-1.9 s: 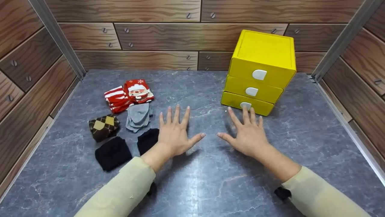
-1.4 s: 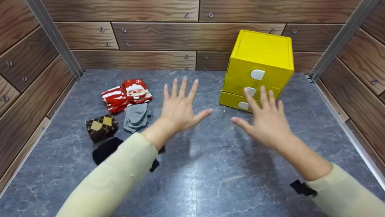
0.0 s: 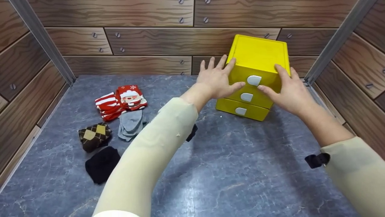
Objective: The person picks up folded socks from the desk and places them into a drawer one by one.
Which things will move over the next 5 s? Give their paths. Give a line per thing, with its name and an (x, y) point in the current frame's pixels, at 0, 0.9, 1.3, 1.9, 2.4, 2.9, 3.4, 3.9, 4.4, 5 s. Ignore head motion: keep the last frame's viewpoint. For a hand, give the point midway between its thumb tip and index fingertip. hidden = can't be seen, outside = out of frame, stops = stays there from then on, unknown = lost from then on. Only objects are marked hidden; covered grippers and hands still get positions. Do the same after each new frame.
yellow three-drawer cabinet: (254, 76) (247, 76) (235, 76) (219, 77) (209, 77) stops
yellow drawer with white handle: (254, 80) (248, 80) (236, 82) (221, 83) (211, 83) stops
left hand: (243, 74) (237, 77) (225, 80) unknown
right hand: (271, 78) (263, 79) (252, 79) (238, 80) (229, 80) (228, 79) (234, 65) stops

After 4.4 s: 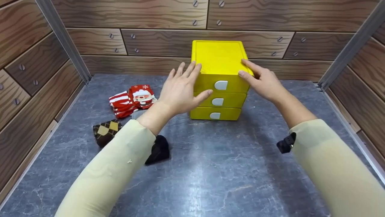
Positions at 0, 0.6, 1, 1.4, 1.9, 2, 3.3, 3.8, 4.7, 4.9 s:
yellow drawer with white handle: (221, 85) (221, 85) (221, 85) (221, 85) (221, 87) (222, 88) (224, 102) (224, 106) (226, 110) (226, 110)
left hand: (212, 81) (223, 87) (226, 88) (227, 89) (226, 90) (226, 91) (227, 112) (228, 120) (229, 126) (230, 126)

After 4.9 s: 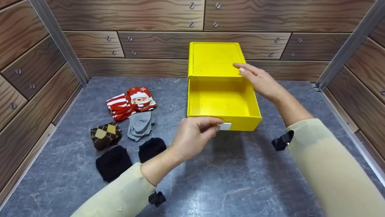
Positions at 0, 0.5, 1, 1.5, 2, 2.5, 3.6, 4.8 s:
folded black socks: (113, 163) (113, 163) (113, 163) (113, 163) (113, 163) (117, 162) (120, 161) (173, 98)
left hand: (227, 128) (224, 129) (188, 114) (144, 113) (120, 150) (121, 158) (125, 158) (175, 95)

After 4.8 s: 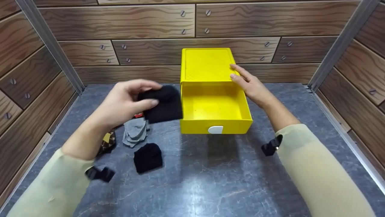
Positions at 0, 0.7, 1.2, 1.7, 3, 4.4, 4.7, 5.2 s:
folded black socks: (161, 104) (214, 97) (225, 107) (228, 110) stops
left hand: (166, 100) (219, 92) (231, 102) (234, 110) (185, 105) (145, 159) (150, 161) (152, 162)

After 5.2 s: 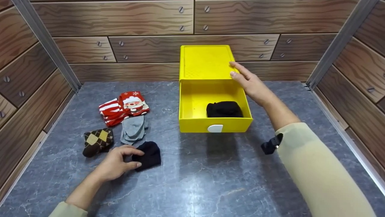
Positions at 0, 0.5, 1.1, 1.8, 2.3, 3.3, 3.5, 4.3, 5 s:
folded black socks: (147, 156) (149, 157) (149, 136) (166, 90) (192, 93) (197, 106) (197, 106) (197, 108) (194, 105)
left hand: (151, 160) (151, 160) (150, 142) (165, 99) (192, 100) (200, 112) (199, 113) (201, 116) (198, 105)

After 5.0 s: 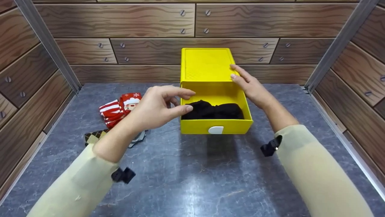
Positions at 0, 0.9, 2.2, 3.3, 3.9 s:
yellow drawer with white handle: (216, 116) (216, 116) (215, 108) (211, 94) (210, 91)
left hand: (199, 106) (212, 138) (219, 119) (215, 99) (214, 95)

